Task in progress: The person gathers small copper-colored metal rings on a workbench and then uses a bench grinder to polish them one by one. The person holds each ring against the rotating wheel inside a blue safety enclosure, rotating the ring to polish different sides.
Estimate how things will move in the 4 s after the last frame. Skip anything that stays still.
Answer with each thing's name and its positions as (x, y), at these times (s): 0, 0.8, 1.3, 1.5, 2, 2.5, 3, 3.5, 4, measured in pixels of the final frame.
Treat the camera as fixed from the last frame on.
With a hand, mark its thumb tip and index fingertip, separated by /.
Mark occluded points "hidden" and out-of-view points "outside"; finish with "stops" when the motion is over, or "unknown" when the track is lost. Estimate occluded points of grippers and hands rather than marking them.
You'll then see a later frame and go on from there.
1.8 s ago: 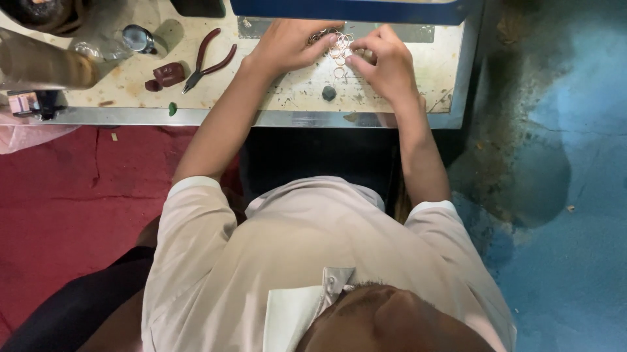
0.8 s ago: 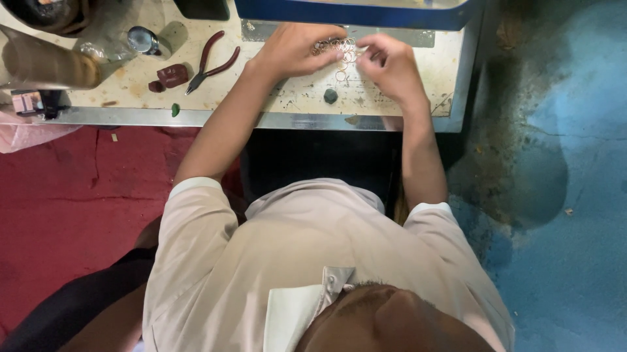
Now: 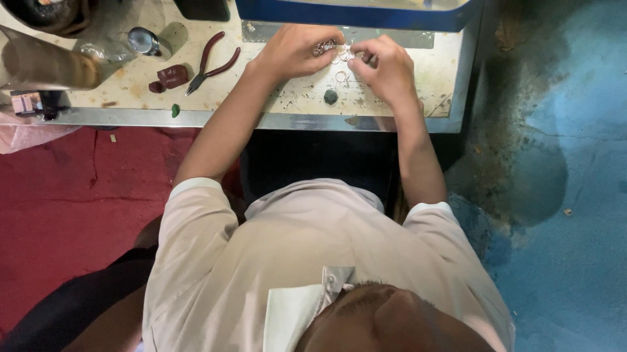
bunch of small copper rings: (330, 48) (327, 49) (327, 45) (326, 48) (326, 46) (332, 48) (324, 50) (316, 43) (314, 43)
left hand: (331, 51)/(339, 48) (333, 51)/(340, 48) (339, 46)/(343, 39) (340, 53)/(347, 44) (338, 48)/(343, 46) (331, 35)/(339, 31) (323, 32)/(309, 37) (325, 42)/(329, 44) (328, 49)/(328, 49)
right hand: (349, 62)/(351, 50) (365, 41)/(360, 39) (351, 60)/(354, 48) (349, 60)/(354, 54) (385, 42)/(386, 27) (334, 83)/(346, 78) (338, 52)/(335, 45) (340, 54)/(341, 51) (354, 40)/(350, 29)

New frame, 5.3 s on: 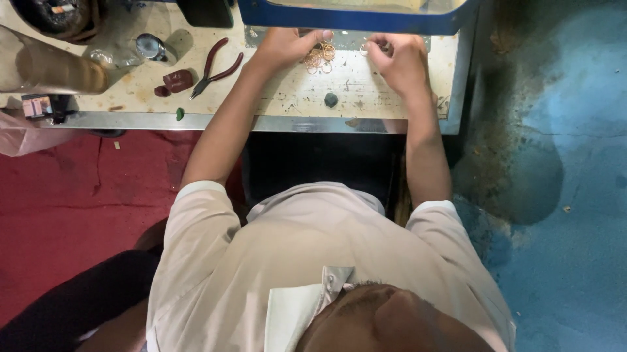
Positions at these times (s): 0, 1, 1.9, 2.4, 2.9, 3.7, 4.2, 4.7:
left hand: (332, 37)/(293, 53) (328, 31)/(323, 27) (321, 35)/(313, 32) (321, 32)/(319, 23) (333, 48)/(333, 38) (326, 57)/(329, 58) (328, 78)/(326, 69) (331, 57)/(330, 59)
right hand: (368, 47)/(368, 44) (326, 55)/(331, 44) (376, 45)/(383, 53) (328, 56)/(333, 55) (339, 45)/(335, 37) (368, 44)/(369, 32) (343, 46)/(340, 49) (352, 48)/(340, 44)

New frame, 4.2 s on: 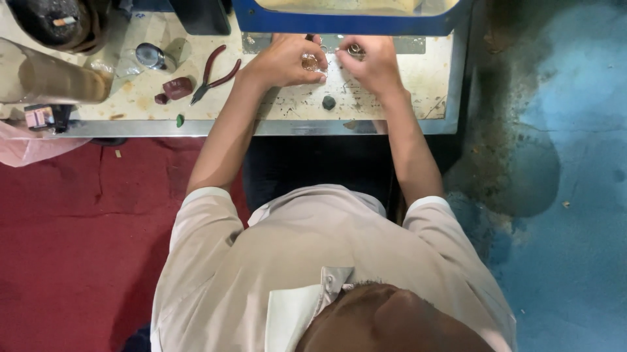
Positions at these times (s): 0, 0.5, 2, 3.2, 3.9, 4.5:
left hand: (324, 81)/(322, 72) (326, 61)/(326, 62) (330, 39)/(325, 47) (316, 36)/(313, 30) (317, 42)/(317, 42) (324, 47)/(323, 40)
right hand: (338, 50)/(335, 52) (346, 51)/(335, 48) (378, 56)/(363, 43) (323, 56)/(318, 54) (327, 46)/(322, 42) (331, 41)/(353, 59)

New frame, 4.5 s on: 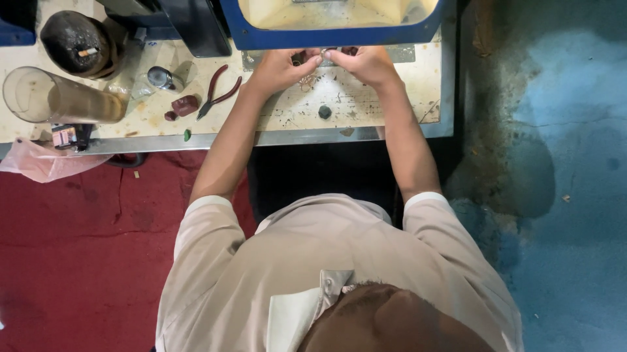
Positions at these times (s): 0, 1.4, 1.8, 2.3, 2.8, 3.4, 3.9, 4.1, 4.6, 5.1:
bunch of small copper rings: (309, 78) (309, 78) (298, 70) stops
small copper ring: (325, 54) (318, 55) hidden hidden hidden hidden (309, 58) (313, 60) stops
left hand: (320, 61)/(320, 56) (320, 54)/(292, 71) (308, 78)/(307, 62) (309, 73)/(309, 76) (306, 64)/(306, 71) (304, 55)/(306, 57) (305, 57)/(306, 53) (307, 62)/(310, 58) (305, 57)/(307, 54) (317, 54)/(315, 49)
right hand: (326, 56)/(347, 71) (324, 53)/(335, 69) (348, 57)/(343, 58) (345, 55)/(355, 53) (328, 62)/(320, 57) (320, 49)/(326, 45) (313, 61)/(312, 59) (319, 58)/(323, 70) (353, 58)/(343, 57) (318, 64)/(320, 56)

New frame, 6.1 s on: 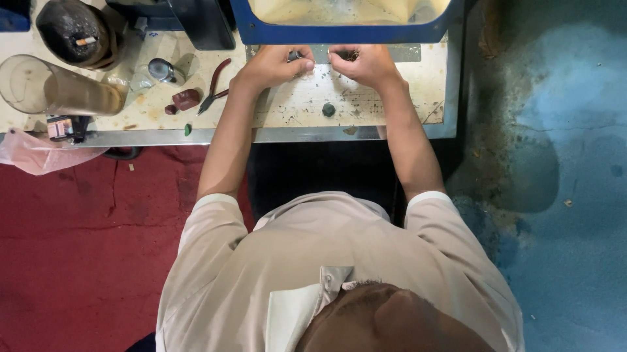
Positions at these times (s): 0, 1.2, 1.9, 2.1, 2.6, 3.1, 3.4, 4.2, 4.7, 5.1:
left hand: (311, 64)/(310, 71) (313, 70)/(313, 62) (309, 64)/(309, 69) (315, 54)/(315, 63) (312, 68)/(313, 61) (320, 53)/(317, 52) (311, 44)/(311, 50) (300, 54)/(298, 29) (313, 48)/(309, 40) (298, 56)/(294, 53)
right hand: (333, 59)/(329, 55) (360, 52)/(363, 49) (338, 59)/(338, 55) (323, 64)/(324, 52) (335, 57)/(331, 59) (326, 58)/(325, 60) (344, 49)/(342, 41) (308, 77)/(310, 68) (317, 54)/(340, 72) (355, 58)/(357, 45)

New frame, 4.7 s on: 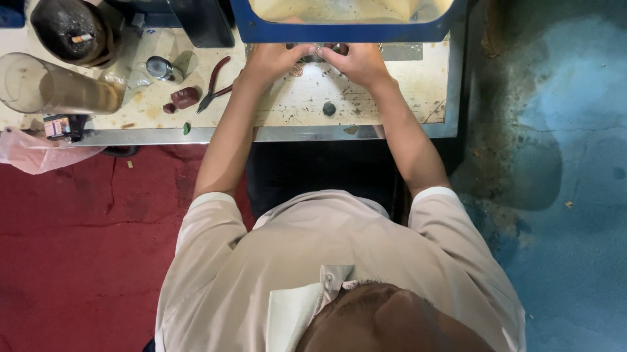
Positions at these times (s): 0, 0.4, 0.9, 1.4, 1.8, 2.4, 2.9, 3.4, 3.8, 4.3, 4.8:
bunch of small copper rings: (296, 70) (296, 70) (296, 65) (302, 68) (302, 67) (357, 54) (357, 56) (347, 55) (351, 52) (353, 61) (331, 63)
left hand: (314, 46)/(310, 38) (299, 54)/(295, 51) (299, 77)/(296, 63) (303, 65)/(304, 65) (311, 50)/(312, 53) (301, 64)/(303, 54) (303, 72)/(303, 70) (315, 49)/(281, 63) (313, 50)/(288, 48) (320, 67)/(320, 63) (300, 62)/(299, 52)
right hand: (318, 51)/(341, 69) (356, 56)/(359, 43) (362, 50)/(357, 48) (320, 66)/(312, 54) (314, 58)/(313, 56) (355, 55)/(357, 60) (356, 51)/(361, 32) (323, 58)/(334, 68) (337, 53)/(346, 66) (356, 29)/(367, 53) (341, 45)/(341, 50)

